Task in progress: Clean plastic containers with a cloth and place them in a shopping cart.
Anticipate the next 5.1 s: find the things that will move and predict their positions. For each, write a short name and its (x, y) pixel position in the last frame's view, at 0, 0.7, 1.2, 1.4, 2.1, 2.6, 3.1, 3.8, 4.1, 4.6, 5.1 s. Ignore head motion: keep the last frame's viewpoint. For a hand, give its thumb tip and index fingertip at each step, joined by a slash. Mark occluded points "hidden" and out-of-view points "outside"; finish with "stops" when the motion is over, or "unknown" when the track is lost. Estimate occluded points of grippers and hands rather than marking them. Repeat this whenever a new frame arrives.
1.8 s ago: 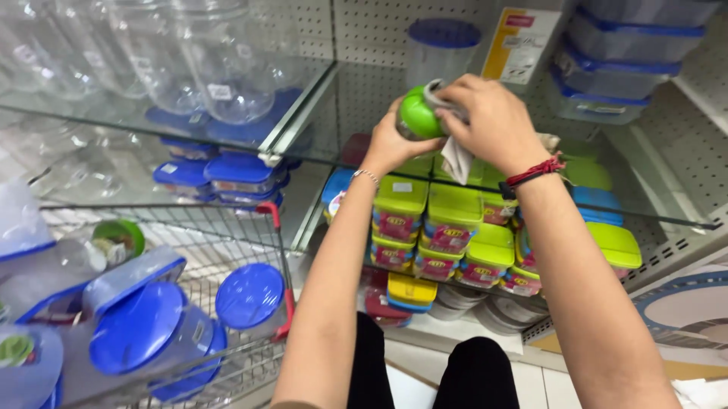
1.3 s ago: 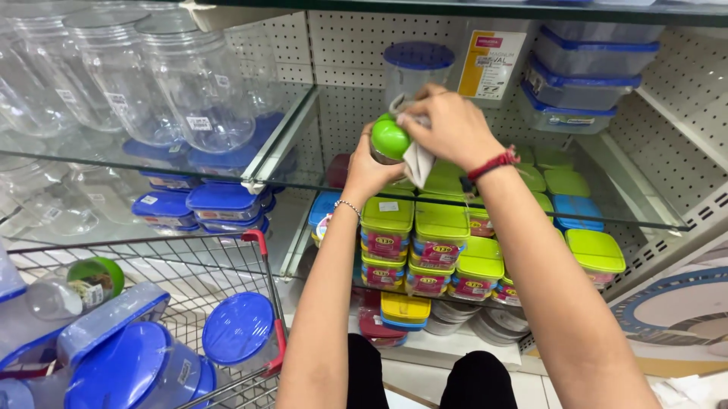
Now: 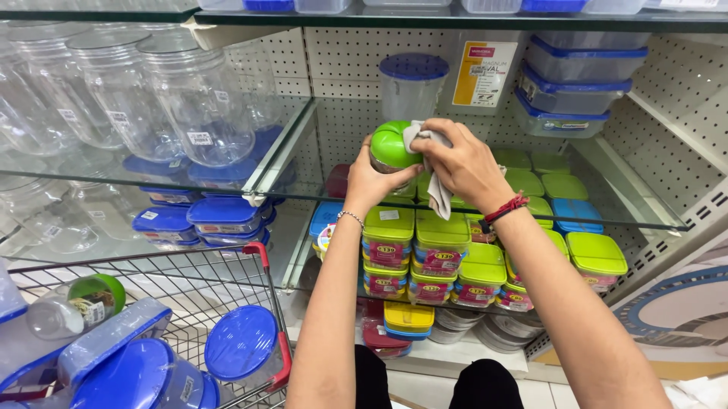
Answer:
small clear jar with green apple-shaped lid: (396, 149) (397, 147) (407, 155) (399, 150) (395, 141) (387, 148) (392, 139) (387, 141) (392, 145) (380, 133) (518, 123)
grey-white cleaning cloth: (432, 168) (446, 188) (445, 177) (429, 177) (423, 173) (402, 176) (428, 180) (431, 183) (433, 185) (419, 161) (420, 155)
left hand: (417, 170)/(385, 135) (417, 164)/(371, 140) (412, 162)/(376, 121) (394, 143)/(372, 119) (367, 136)/(365, 121) (373, 137)/(371, 131) (398, 159)/(360, 124) (407, 163)/(357, 121) (405, 168)/(365, 123) (399, 149)/(340, 125) (492, 137)/(466, 113)
right hand: (429, 158)/(416, 146) (447, 164)/(440, 152) (436, 171)/(445, 134) (415, 186)/(430, 140) (406, 177)/(423, 130) (405, 195)/(388, 182) (436, 148)/(418, 151) (428, 149)/(422, 171) (433, 150)/(425, 171) (434, 126)/(419, 127) (487, 151)/(552, 101)

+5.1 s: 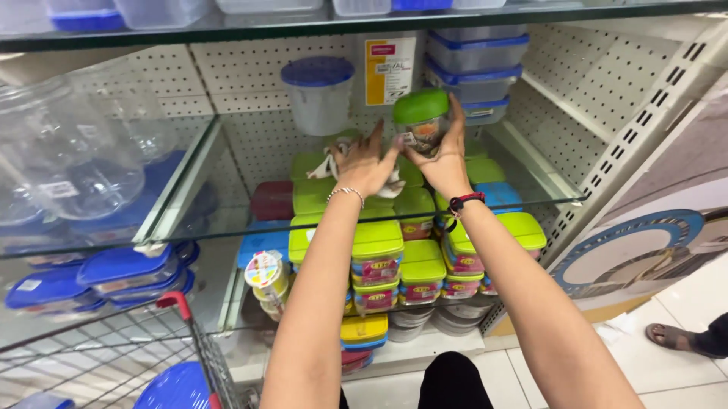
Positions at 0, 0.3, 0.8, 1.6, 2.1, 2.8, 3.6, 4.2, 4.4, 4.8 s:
small clear jar with green apple-shaped lid: (422, 122) (427, 115) (427, 101) (417, 97) stops
grey-white cleaning cloth: (337, 165) (338, 165) (337, 166) (386, 175) (209, 268) (193, 383) (194, 350) (98, 314) (142, 252) (372, 145)
round clear container with blue lid: (176, 390) (176, 390) (176, 390) (176, 390) (176, 390) (205, 397) (194, 384) (98, 358) (137, 289) (377, 193)
left hand: (404, 136)/(376, 114) (399, 168)/(387, 155) (405, 170)/(388, 154) (372, 160)/(353, 138) (201, 286)/(163, 254) (177, 360)/(157, 356) (153, 380)/(135, 382) (37, 309)/(14, 315) (93, 216)/(84, 220) (331, 137)/(336, 140)
right hand: (402, 151)/(452, 94) (409, 146)/(463, 97) (427, 133)/(458, 109) (406, 169)/(400, 144) (247, 305)/(213, 260) (213, 392)/(189, 349) (188, 372)/(204, 307) (106, 333)/(79, 265) (137, 265)/(118, 192) (388, 163)/(363, 135)

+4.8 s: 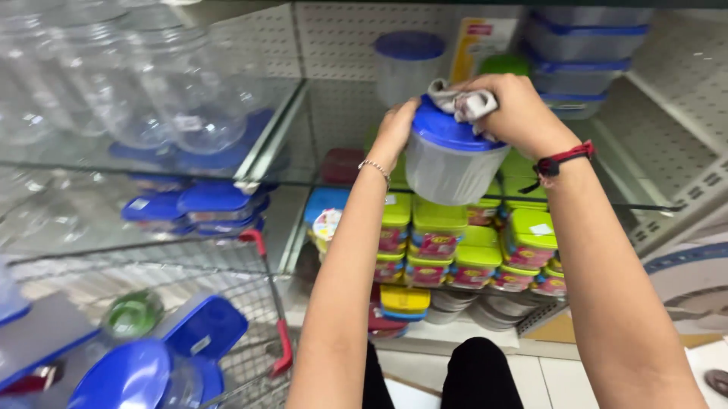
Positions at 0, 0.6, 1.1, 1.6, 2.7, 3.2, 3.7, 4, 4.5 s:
grey-white cleaning cloth: (463, 103) (489, 86) (459, 95) (496, 79) (496, 111) (516, 91) (492, 93) (470, 68) (452, 85)
round clear container with blue lid: (453, 153) (468, 143) (474, 152) (466, 139) (442, 120) (456, 126) (448, 133) (460, 142) (451, 146)
left hand: (417, 100)/(419, 105) (428, 93)/(446, 82) (436, 92)/(452, 77) (423, 99)/(439, 98) (390, 102)/(413, 77) (409, 101)/(420, 90) (451, 86)/(440, 77) (440, 149)/(414, 82) (439, 145)/(410, 89)
right hand: (475, 121)/(456, 94) (491, 96)/(481, 74) (462, 104)/(454, 95) (491, 87)/(491, 82) (505, 103)/(512, 79) (520, 84)/(517, 68) (498, 81)/(493, 65) (463, 63)/(476, 72) (436, 117)/(442, 85)

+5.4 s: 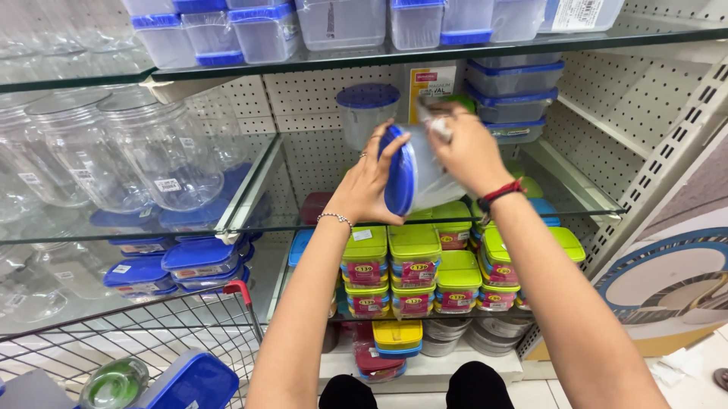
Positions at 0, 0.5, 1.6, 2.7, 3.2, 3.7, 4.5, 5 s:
grey-white cleaning cloth: (436, 119) (431, 119) (464, 127) (422, 141) (398, 158) (443, 185) (424, 180) (424, 180)
round clear container with blue lid: (423, 172) (421, 170) (438, 173) (377, 158) (382, 160) (368, 158) (324, 142) (379, 91)
left hand: (401, 224)/(404, 131) (425, 206)/(416, 132) (424, 218)/(407, 130) (329, 161)/(352, 163) (334, 160)/(352, 169) (318, 156)/(321, 152) (337, 168)/(282, 140) (381, 107)/(349, 64)
right hand: (429, 134)/(425, 121) (421, 120)/(425, 119) (455, 115)/(467, 127) (408, 161)/(413, 138) (398, 186)/(389, 160) (436, 160)/(464, 132) (341, 189)/(368, 132) (392, 112)/(406, 74)

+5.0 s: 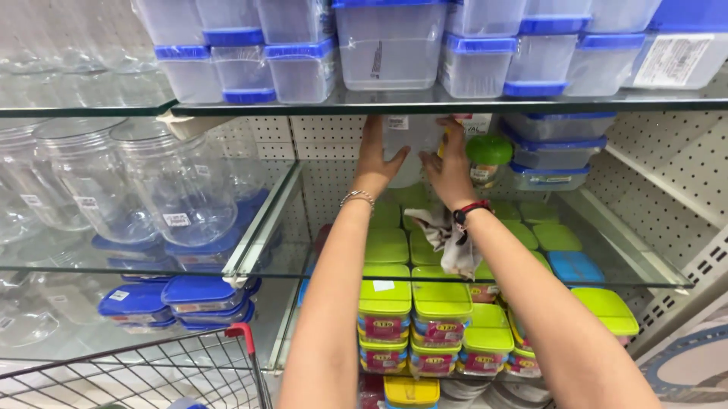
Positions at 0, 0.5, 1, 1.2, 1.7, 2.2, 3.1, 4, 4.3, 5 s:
grey-white cleaning cloth: (447, 236) (447, 236) (455, 251) (430, 265) outside outside (376, 271) (443, 221) (465, 216) (501, 242)
round clear container with blue lid: outside outside outside outside outside outside (343, 271) (457, 258) (457, 259) (460, 251)
left hand: (409, 149)/(378, 104) (395, 170)/(398, 131) (399, 232)/(389, 210) (394, 265)/(387, 240) outside outside (294, 254)/(296, 253) (405, 200)/(405, 172) (410, 208)/(398, 170) (413, 207)/(411, 180)
right hand: (421, 156)/(440, 118) (431, 170)/(417, 134) (426, 255)/(426, 226) (424, 247)/(433, 247) (223, 367)/(219, 376) outside (410, 226)/(399, 218) (440, 217)/(430, 197) (447, 202)/(450, 211) (477, 241)/(465, 219)

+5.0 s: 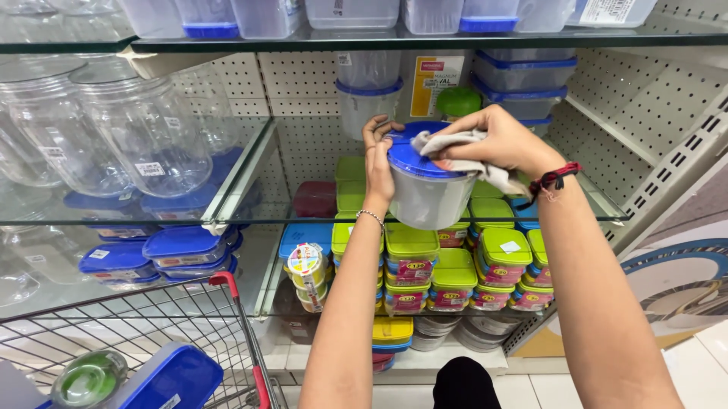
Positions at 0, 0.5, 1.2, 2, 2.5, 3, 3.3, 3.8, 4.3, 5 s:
grey-white cleaning cloth: (464, 156) (446, 151) (453, 149) (493, 175) (463, 167) (490, 138) (486, 178) (488, 127) (412, 141) (499, 173)
round clear container with blue lid: (430, 180) (433, 181) (432, 180) (446, 167) (425, 157) (428, 146) (434, 150) (444, 156) (444, 185) (444, 158)
left hand: (386, 140)/(384, 115) (388, 142)/(390, 116) (391, 142)/(392, 121) (429, 156)/(395, 120) (432, 166)/(386, 140) (397, 153)/(375, 142) (387, 148)/(369, 137) (427, 175)/(382, 131) (438, 190)/(401, 140) (439, 181)/(391, 133)
right hand: (444, 161)/(434, 144) (427, 156)/(426, 134) (436, 140)/(441, 117) (496, 155)/(486, 152) (466, 171)/(476, 136) (497, 123)/(478, 126) (491, 149)/(473, 147) (488, 140)/(484, 119) (393, 154)/(409, 142) (509, 151)/(487, 165)

